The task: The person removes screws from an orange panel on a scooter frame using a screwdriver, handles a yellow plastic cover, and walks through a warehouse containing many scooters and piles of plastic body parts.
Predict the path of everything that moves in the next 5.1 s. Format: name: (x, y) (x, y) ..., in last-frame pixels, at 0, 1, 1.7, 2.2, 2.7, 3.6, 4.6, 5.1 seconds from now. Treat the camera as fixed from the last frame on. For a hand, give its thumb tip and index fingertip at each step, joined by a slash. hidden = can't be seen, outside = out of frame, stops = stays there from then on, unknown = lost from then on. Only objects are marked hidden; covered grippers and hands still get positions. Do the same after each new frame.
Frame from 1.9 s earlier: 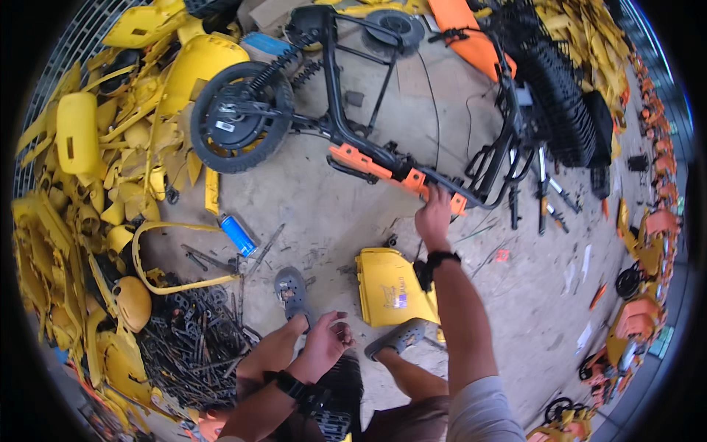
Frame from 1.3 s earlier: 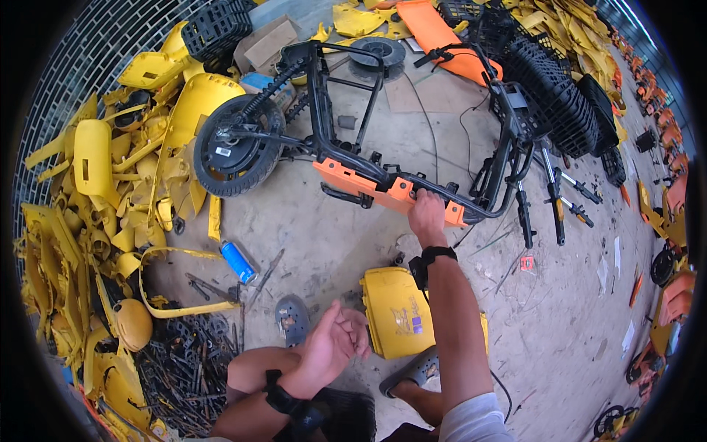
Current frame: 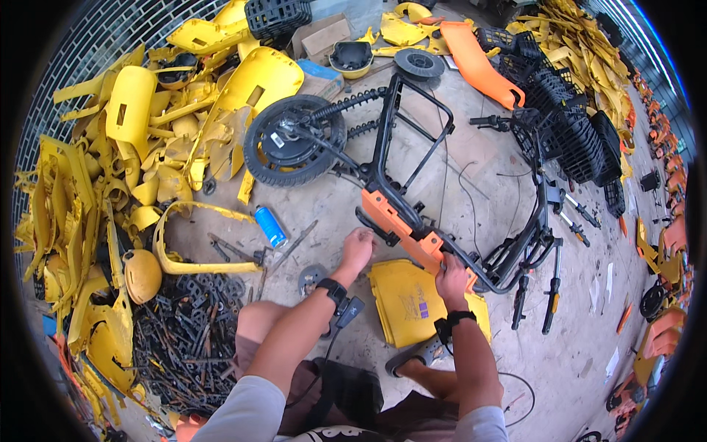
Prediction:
black scooter frame with orange panel and rear wheel: (402, 210) (404, 217) (404, 255) (405, 250) (412, 246) stops
yellow plastic cover with sticker: (411, 303) (411, 303) (411, 303) (411, 303) (411, 303) (405, 304) (577, 395) outside
left hand: (369, 231)/(373, 232) (366, 193)/(363, 201) (355, 231)/(353, 240) (353, 236)/(354, 234) (357, 283)/(366, 278) (248, 277)/(257, 284) (312, 278)/(321, 286) (349, 296)/(356, 304)
right hand: (445, 268)/(444, 255) (445, 266)/(446, 264) (446, 297)/(450, 295) (446, 289)/(451, 289) (438, 334)/(431, 331) (418, 339)/(407, 339) (568, 435)/(565, 429) outside

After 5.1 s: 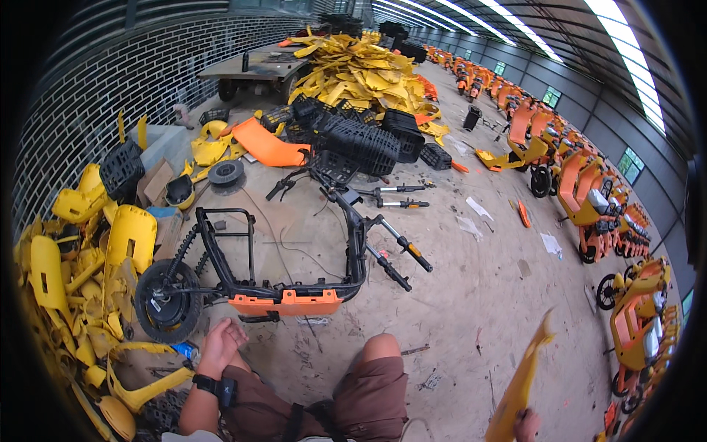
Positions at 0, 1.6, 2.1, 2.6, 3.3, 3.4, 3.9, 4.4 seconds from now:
black L-shaped screwdriver tool: hidden (369, 330) (434, 354) (327, 384) (294, 361) (294, 355) (315, 347) (293, 324)
left hand: (226, 320)/(233, 322) outside (187, 412)/(193, 392) (231, 382)/(240, 381) (302, 373)/(306, 374) (301, 366)/(305, 369) (274, 334)/(270, 334) (262, 323)/(260, 321)
right hand: (521, 411)/(524, 414) (365, 312)/(350, 321) (446, 332)/(431, 326) (338, 357)/(325, 356) (295, 360)/(291, 360) (294, 353)/(289, 352) (309, 342)/(304, 344) (292, 316)/(284, 325)

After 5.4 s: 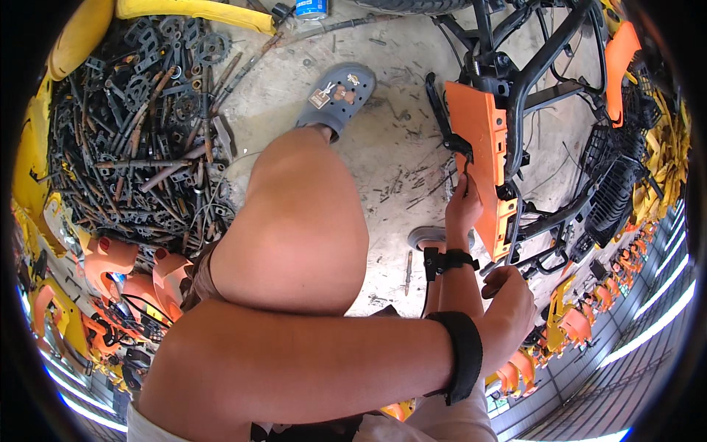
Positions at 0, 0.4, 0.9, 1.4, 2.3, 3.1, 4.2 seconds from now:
black L-shaped screwdriver tool: (465, 177) (469, 175) (467, 174) (464, 172) (460, 169) (456, 162) hidden
left hand: (468, 305)/(474, 296) (490, 320)/(492, 296) (483, 313)/(486, 297) (468, 302)/(468, 287) (449, 288)/(447, 275) (451, 290)/(447, 280) (429, 284)/(424, 279)
right hand: (463, 178)/(466, 175) (467, 174)/(467, 178) (464, 173)/(466, 178) (463, 173)/(463, 178) (457, 169)/(460, 170) (458, 164)/(444, 180) (459, 187)/(454, 182)

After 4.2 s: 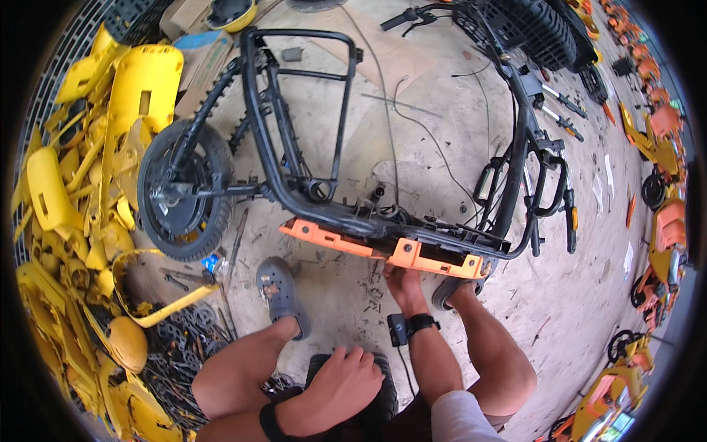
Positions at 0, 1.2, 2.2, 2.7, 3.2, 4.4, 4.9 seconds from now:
black scooter frame with orange panel and rear wheel: (362, 224) (362, 224) (362, 224) (369, 226) (408, 239) (415, 237) (418, 235)
left hand: (366, 381)/(361, 380) (335, 200)/(340, 190) (328, 197)/(333, 182) (341, 195)/(341, 193) (340, 190)/(334, 195) stops
right hand: (404, 251)/(396, 253) (376, 265)/(380, 260) (384, 274)/(379, 262) (372, 253)/(375, 251) (369, 256)/(376, 269) (370, 247)/(377, 253) (362, 242)/(371, 236)

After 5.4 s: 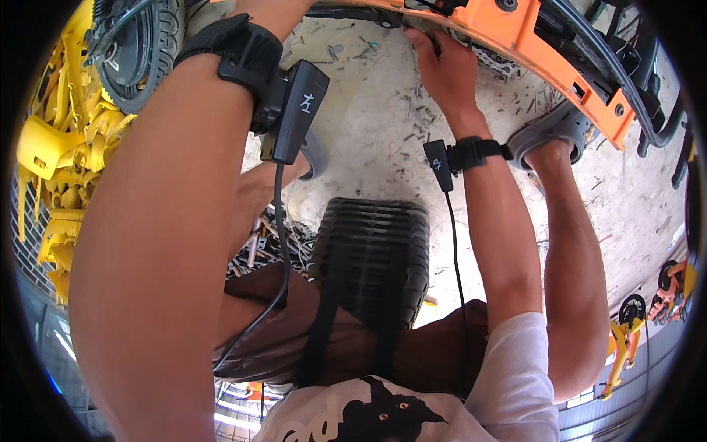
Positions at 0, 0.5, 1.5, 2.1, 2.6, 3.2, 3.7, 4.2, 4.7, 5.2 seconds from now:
black scooter frame with orange panel and rear wheel: (525, 6) outside outside outside stops
black L-shaped screwdriver tool: (431, 40) (432, 35) (374, 58) (333, 41) (375, 93) (411, 146) (421, 58) (445, 44) (459, 44) (401, 38)
left hand: outside outside outside (85, 40)/(130, 3) (177, 241)/(179, 198) (107, 205)/(139, 172) (95, 181)/(128, 155) (101, 198)/(129, 182) (109, 194)/(131, 189) (121, 194)/(136, 179)
right hand: (410, 34)/(421, 32) (414, 36)/(428, 44) (351, 55)/(360, 33) (318, 44)/(324, 36) (386, 126)/(388, 116) (413, 129)/(412, 126) (423, 72)/(428, 68) (432, 41)/(442, 44) (440, 33)/(457, 29) (383, 29)/(390, 12)

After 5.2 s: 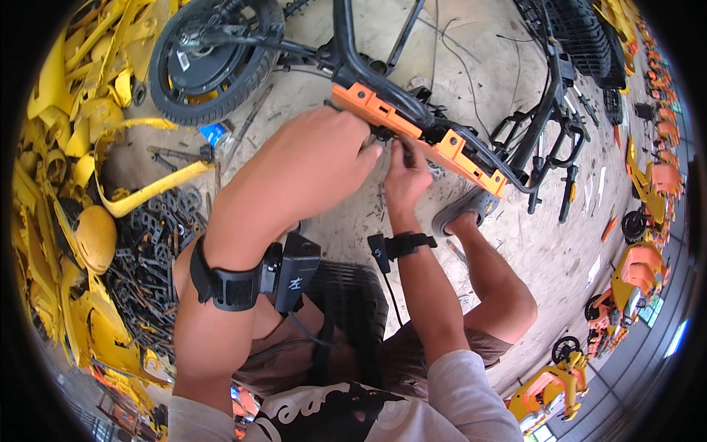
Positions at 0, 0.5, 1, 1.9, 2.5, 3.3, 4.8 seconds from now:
black L-shaped screwdriver tool: (404, 149) (400, 163) (397, 172) (470, 321) (361, 405) (395, 313) hidden
left hand: (376, 154)/(343, 155) (399, 177)/(376, 175) (389, 164)/(367, 165) (439, 324)/(431, 309) (343, 414)/(337, 406) (352, 308)/(366, 292) (329, 126)/(331, 133)
right hand: (398, 143)/(402, 135) (333, 139)/(339, 124) (377, 178)/(379, 177) (516, 323)/(498, 304) (363, 412)/(361, 400) (401, 320)/(390, 309) (391, 141)/(393, 142)

